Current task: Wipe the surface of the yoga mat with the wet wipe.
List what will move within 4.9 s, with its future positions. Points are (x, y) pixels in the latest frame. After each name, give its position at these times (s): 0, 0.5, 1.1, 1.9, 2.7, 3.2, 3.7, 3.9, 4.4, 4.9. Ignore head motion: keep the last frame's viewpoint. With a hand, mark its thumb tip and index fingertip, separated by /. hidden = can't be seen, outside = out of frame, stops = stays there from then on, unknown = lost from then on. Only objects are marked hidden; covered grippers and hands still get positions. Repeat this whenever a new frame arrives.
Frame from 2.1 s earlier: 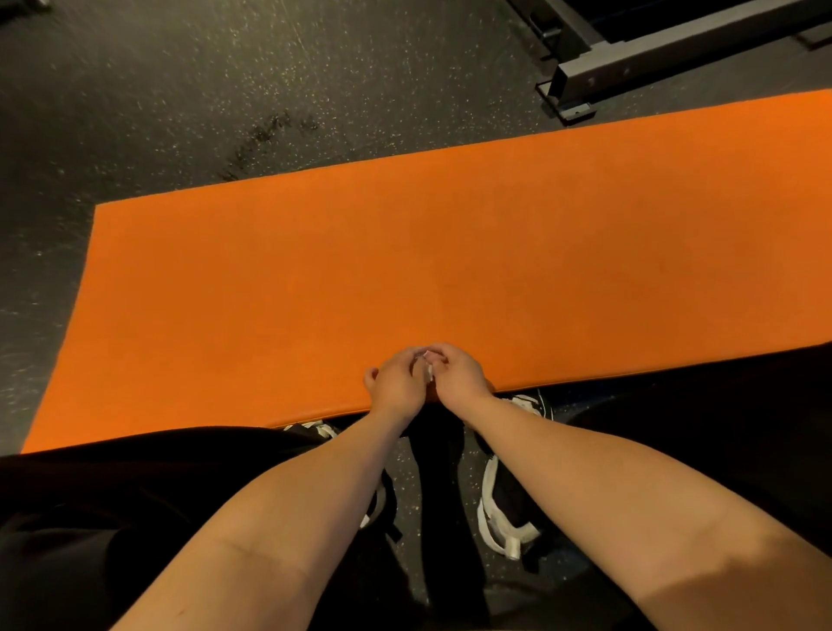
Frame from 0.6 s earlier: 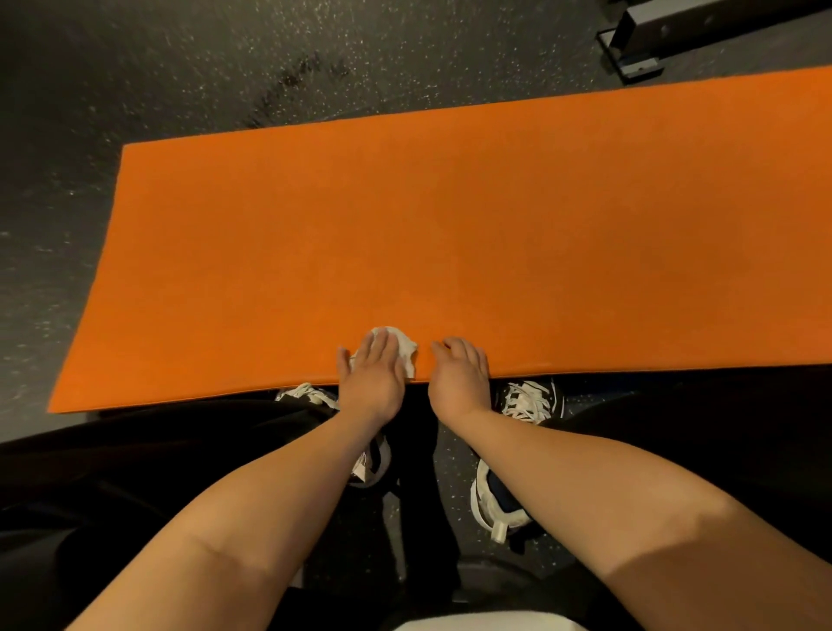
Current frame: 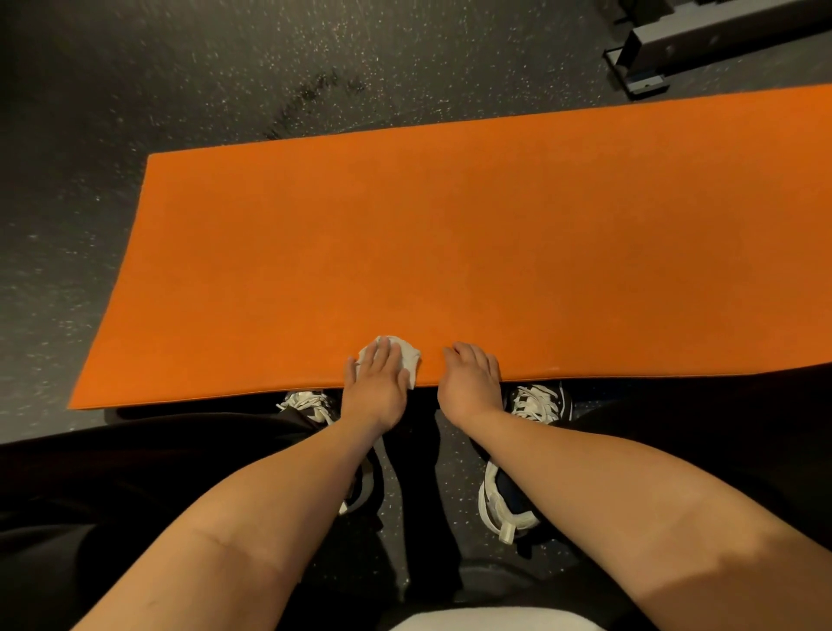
white wet wipe: (393, 359) (410, 351) (411, 344) (432, 329) (434, 329) (439, 341) (445, 332) (432, 330) (415, 324) (400, 320)
left hand: (402, 367)/(392, 340) (420, 361)/(414, 334) (421, 354)/(415, 332) (429, 323)/(433, 330) (429, 325)/(415, 307) (430, 330)/(430, 334) (436, 331)/(428, 313) (428, 331)/(426, 313) (387, 338)/(384, 320) (377, 348)/(376, 323)
right hand: (447, 370)/(446, 342) (451, 359)/(446, 339) (455, 354)/(451, 338) (450, 338)/(438, 328) (456, 327)/(444, 311) (456, 326)/(445, 327) (472, 322)/(467, 315) (450, 335)/(438, 318) (412, 343)/(404, 317) (392, 339)/(386, 319)

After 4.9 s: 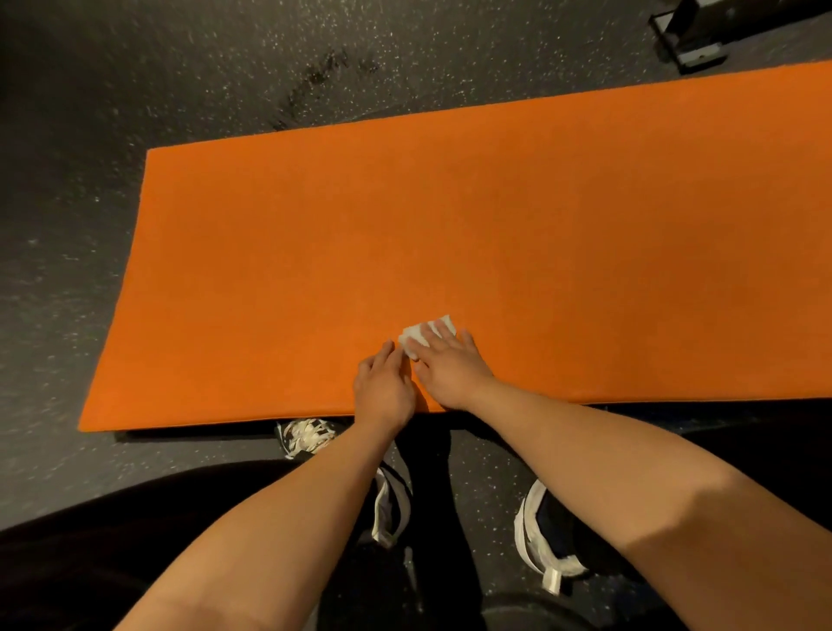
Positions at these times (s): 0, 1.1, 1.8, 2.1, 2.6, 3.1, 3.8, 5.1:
white wet wipe: (426, 336) (455, 320) (432, 306) (464, 302) (493, 310) (477, 306) (401, 294) (433, 298)
left hand: (402, 368)/(399, 339) (381, 378)/(370, 352) (380, 349)/(379, 322) (399, 347)/(391, 322) (412, 351)/(403, 325) (412, 351)/(405, 325) (394, 316)/(387, 296) (412, 320)/(395, 299)
right hand: (418, 357)/(410, 333) (423, 344)/(433, 312) (416, 329)/(415, 302) (452, 328)/(455, 301) (474, 337)/(479, 311) (452, 333)/(464, 306) (405, 314)/(393, 285) (428, 321)/(428, 298)

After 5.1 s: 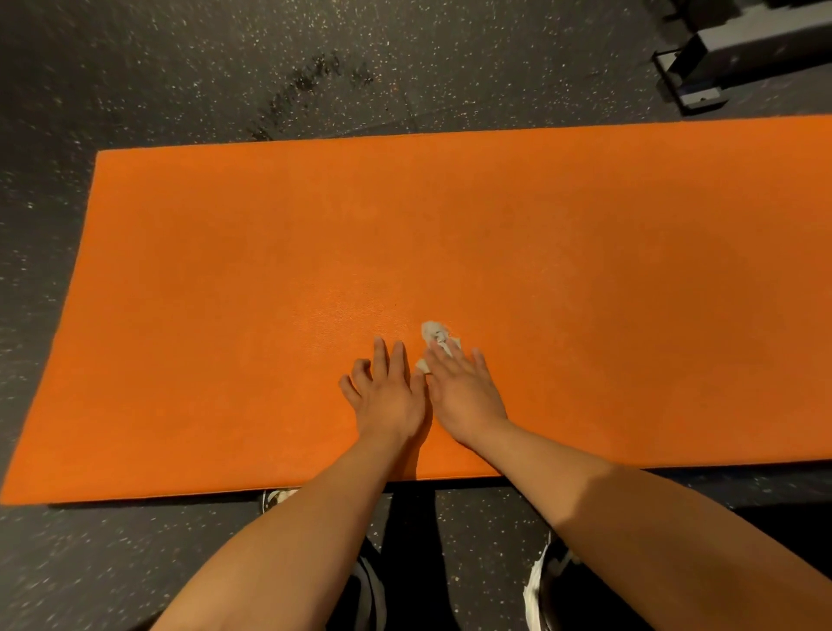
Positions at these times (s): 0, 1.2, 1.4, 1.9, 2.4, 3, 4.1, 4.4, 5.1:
white wet wipe: (438, 343) (440, 303) (479, 278) (484, 260) (474, 253) (450, 244) (422, 236) (487, 227) (445, 212)
left hand: (415, 369)/(394, 342) (405, 343)/(399, 314) (399, 336)/(390, 309) (395, 317)/(386, 288) (391, 315)/(382, 288) (392, 293)/(388, 267) (408, 279)/(399, 252) (409, 280)/(399, 250) (399, 258)/(396, 236)
right hand: (433, 371)/(431, 342) (425, 331)/(432, 299) (456, 301)/(471, 273) (472, 294)/(479, 250) (467, 291)/(470, 242) (433, 280)/(432, 241) (413, 274)/(420, 243) (469, 255)/(486, 228) (428, 245)/(438, 216)

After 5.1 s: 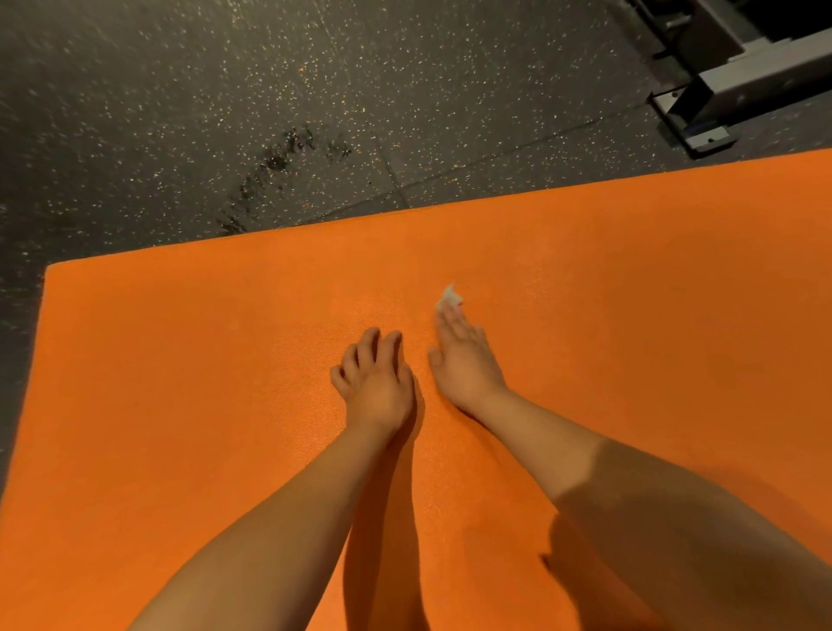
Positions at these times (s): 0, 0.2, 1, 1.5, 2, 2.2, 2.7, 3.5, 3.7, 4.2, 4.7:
white wet wipe: (449, 302) (427, 304) (465, 289) (482, 284) (493, 262) (422, 269) (451, 253) (492, 242) (483, 240) (430, 244) (446, 222)
left hand: (402, 362)/(395, 334) (400, 356)/(390, 322) (403, 356)/(390, 321) (403, 357)/(392, 321) (404, 336)/(389, 306) (404, 317)/(391, 287) (410, 303)/(399, 276) (415, 293)/(400, 264) (414, 294)/(399, 265) (417, 293)/(403, 266) (421, 268)/(405, 234)
right hand: (434, 342)/(441, 305) (429, 340)/(427, 304) (448, 327)/(457, 295) (460, 326)/(472, 293) (470, 304)/(485, 271) (421, 316)/(419, 280) (435, 296)/(433, 264) (451, 272)/(448, 248) (457, 271)/(451, 255) (440, 280)/(423, 241) (468, 262)/(447, 216)

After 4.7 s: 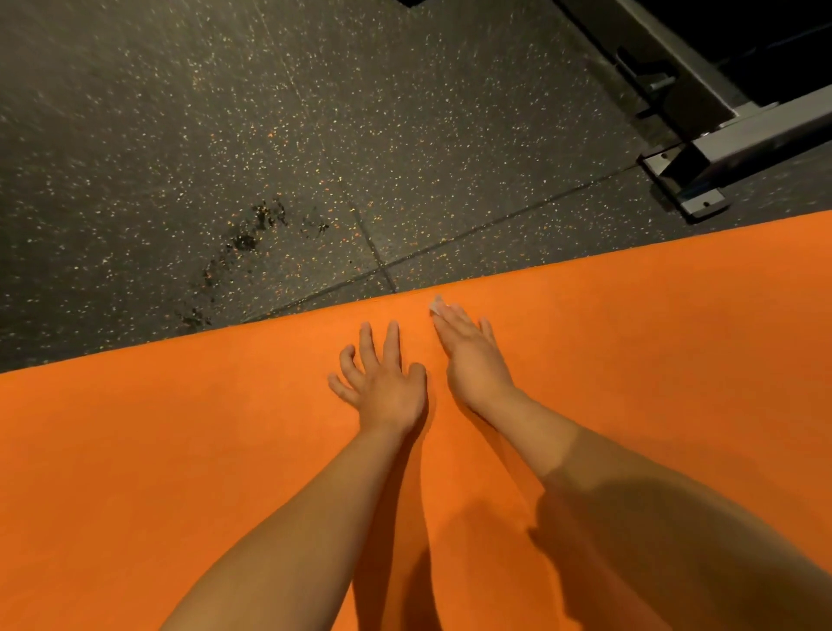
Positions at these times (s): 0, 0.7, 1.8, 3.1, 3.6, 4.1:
white wet wipe: (438, 308) (418, 291) (432, 615) outside outside outside
left hand: (413, 364)/(393, 324) (407, 375)/(385, 323) outside/(409, 627) outside outside outside
right hand: (465, 353)/(439, 302) (434, 336)/(414, 287) outside/(422, 610) outside outside outside

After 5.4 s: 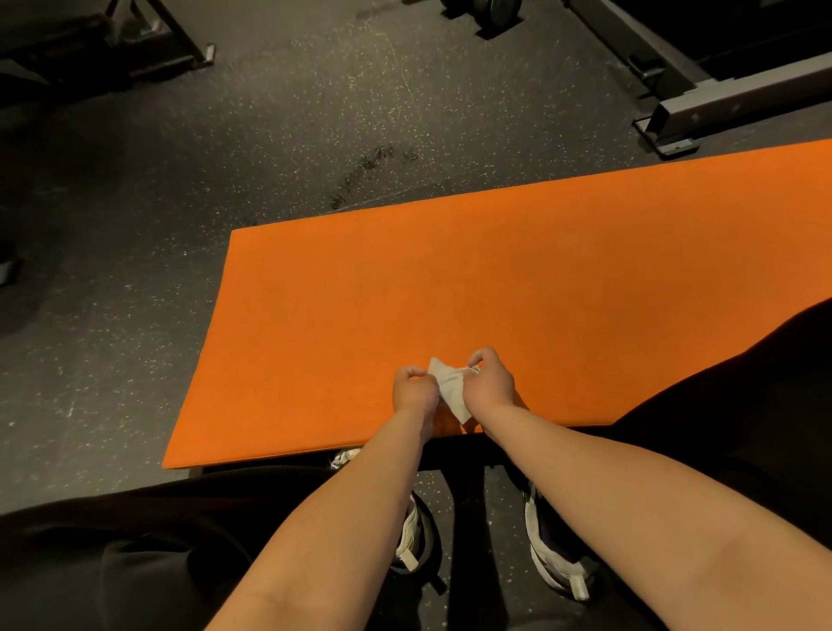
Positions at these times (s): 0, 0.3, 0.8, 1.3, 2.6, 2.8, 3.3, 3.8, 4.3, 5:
white wet wipe: (451, 386) (444, 383) (457, 406) (456, 405) (430, 403) (375, 398) (391, 403) (391, 404) (389, 387) (368, 376)
left hand: (432, 386)/(427, 373) (443, 374)/(436, 368) (456, 411)/(457, 383) (458, 420)/(455, 390) (441, 416)/(433, 388) (386, 404)/(372, 381) (400, 411)/(392, 388) (408, 414)/(395, 391) (408, 405)/(396, 378) (345, 401)/(345, 388)
right hand: (478, 373)/(470, 369) (455, 370)/(447, 366) (471, 397)/(471, 381) (480, 398)/(473, 378) (457, 386)/(453, 368) (436, 397)/(431, 380) (423, 400)/(418, 382) (424, 397)/(423, 378) (406, 397)/(399, 371) (366, 383)/(365, 364)

